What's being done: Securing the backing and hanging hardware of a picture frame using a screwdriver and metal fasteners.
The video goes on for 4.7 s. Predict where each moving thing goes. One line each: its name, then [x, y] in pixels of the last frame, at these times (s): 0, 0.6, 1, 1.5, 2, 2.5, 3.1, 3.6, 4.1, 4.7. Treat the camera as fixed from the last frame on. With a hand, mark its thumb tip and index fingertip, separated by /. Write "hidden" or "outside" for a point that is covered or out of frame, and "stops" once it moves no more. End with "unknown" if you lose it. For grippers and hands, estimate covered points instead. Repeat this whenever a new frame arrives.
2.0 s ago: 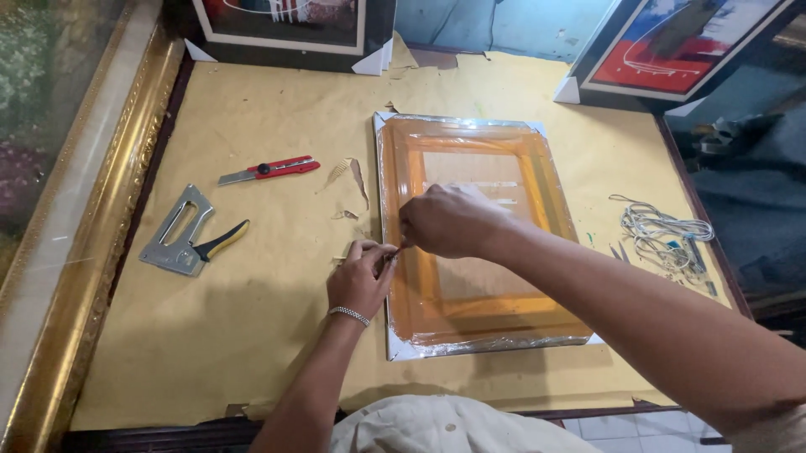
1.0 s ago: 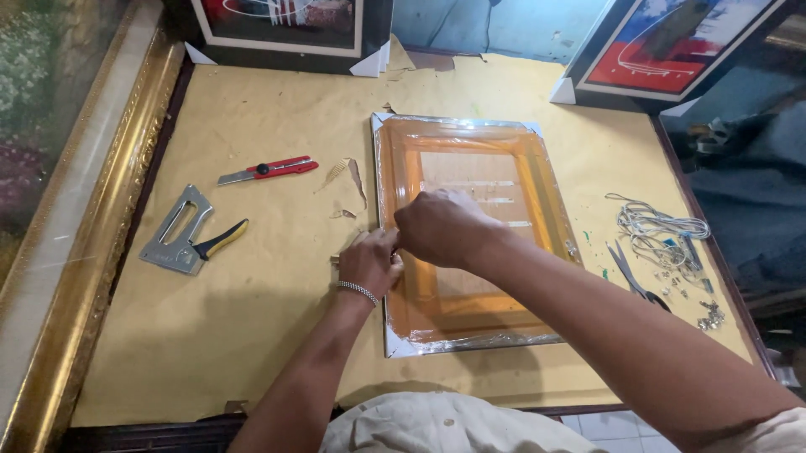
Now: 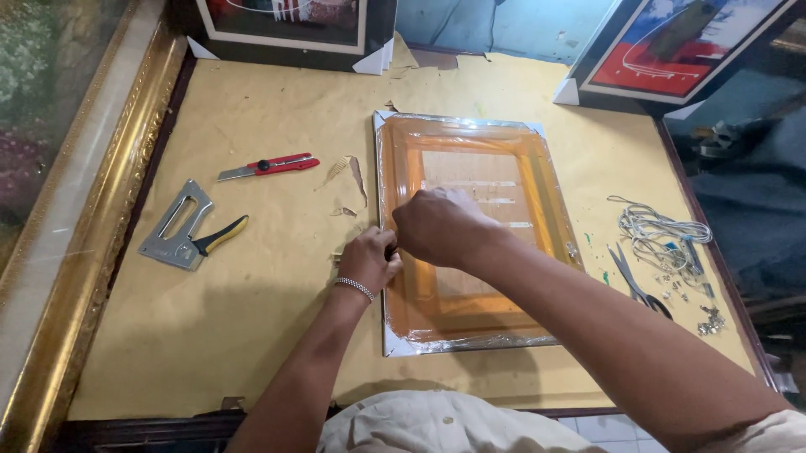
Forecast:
right hand: [401, 227]/[424, 238] [419, 230]/[414, 239] [394, 218]/[401, 224] [425, 218]/[427, 235] [417, 229]/[429, 228] [400, 211]/[409, 217] [419, 233]/[406, 240] [438, 223]/[415, 209] [404, 217]/[414, 227] [402, 219]/[414, 228]

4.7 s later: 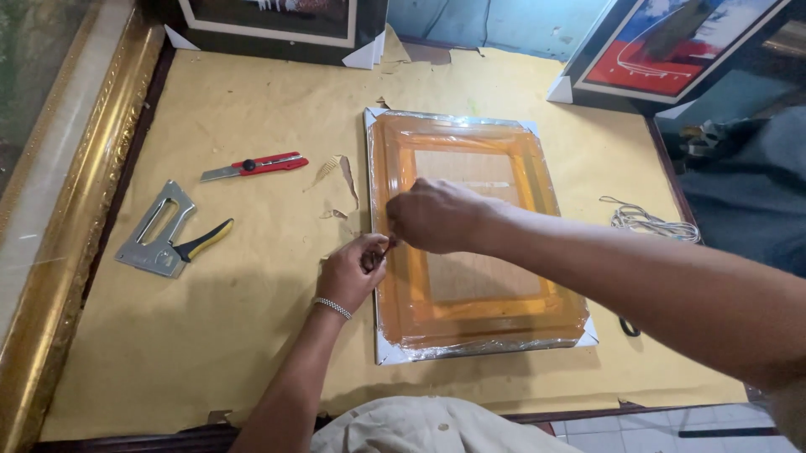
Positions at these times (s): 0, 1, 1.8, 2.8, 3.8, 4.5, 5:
left hand: [383, 262]/[385, 239] [381, 263]/[383, 239] [383, 266]/[380, 242] [380, 265]/[381, 255] stops
right hand: [395, 222]/[407, 231] [415, 220]/[421, 231] [418, 234]/[409, 223] [416, 236]/[409, 248] [400, 216]/[406, 224] [397, 229]/[394, 230] [394, 244]/[396, 249]

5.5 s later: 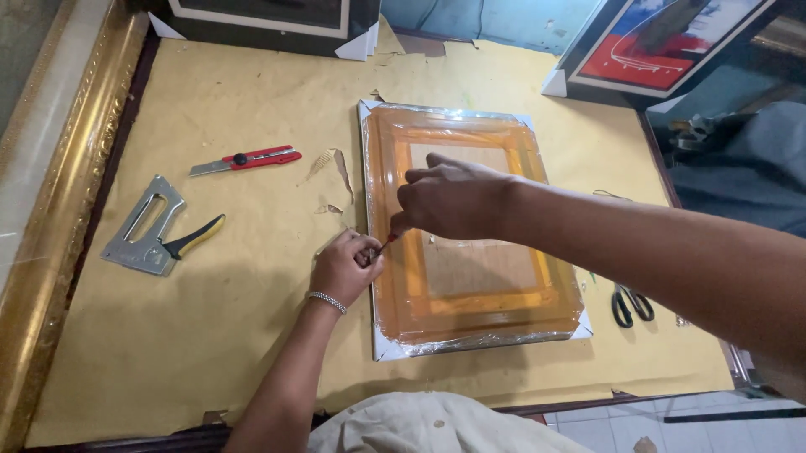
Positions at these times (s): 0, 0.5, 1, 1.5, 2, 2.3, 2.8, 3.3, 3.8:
left hand: [378, 260]/[378, 249] [380, 258]/[377, 249] [378, 259]/[373, 242] [376, 262]/[369, 239] [375, 263]/[366, 253] [382, 297]/[380, 266] stops
right hand: [415, 221]/[409, 225] [386, 214]/[404, 227] [387, 224]/[394, 233] [413, 217]/[400, 234] [414, 223]/[403, 200] [410, 240]/[398, 247] [400, 210]/[393, 218] [404, 222]/[401, 225] [387, 228]/[387, 226]

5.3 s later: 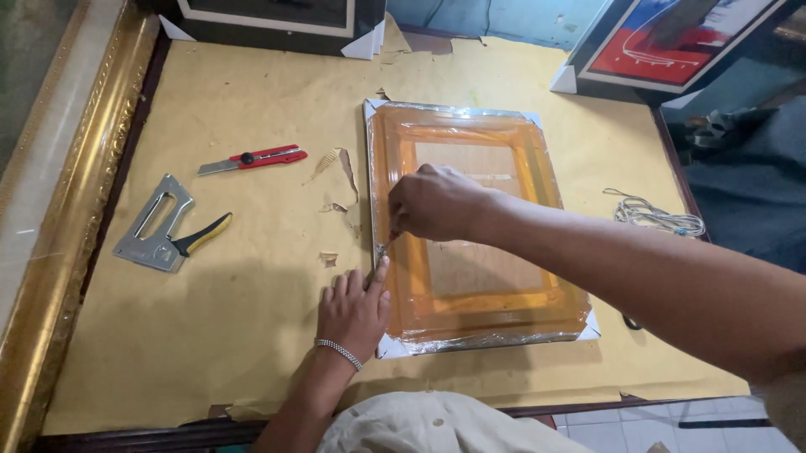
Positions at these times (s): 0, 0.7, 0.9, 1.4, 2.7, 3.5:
screwdriver with red collar: [395, 233] [395, 237] [400, 233] [400, 233] [507, 271] [627, 252]
left hand: [385, 294]/[385, 258] [384, 293]/[385, 257] [384, 294]/[386, 257] [384, 293]/[385, 257] [390, 291]/[392, 262] [426, 285]/[402, 261]
right hand: [397, 221]/[394, 227] [391, 221]/[404, 227] [406, 217]/[414, 217] [400, 230]/[394, 232] [530, 285]/[510, 292] [635, 278]/[625, 294]

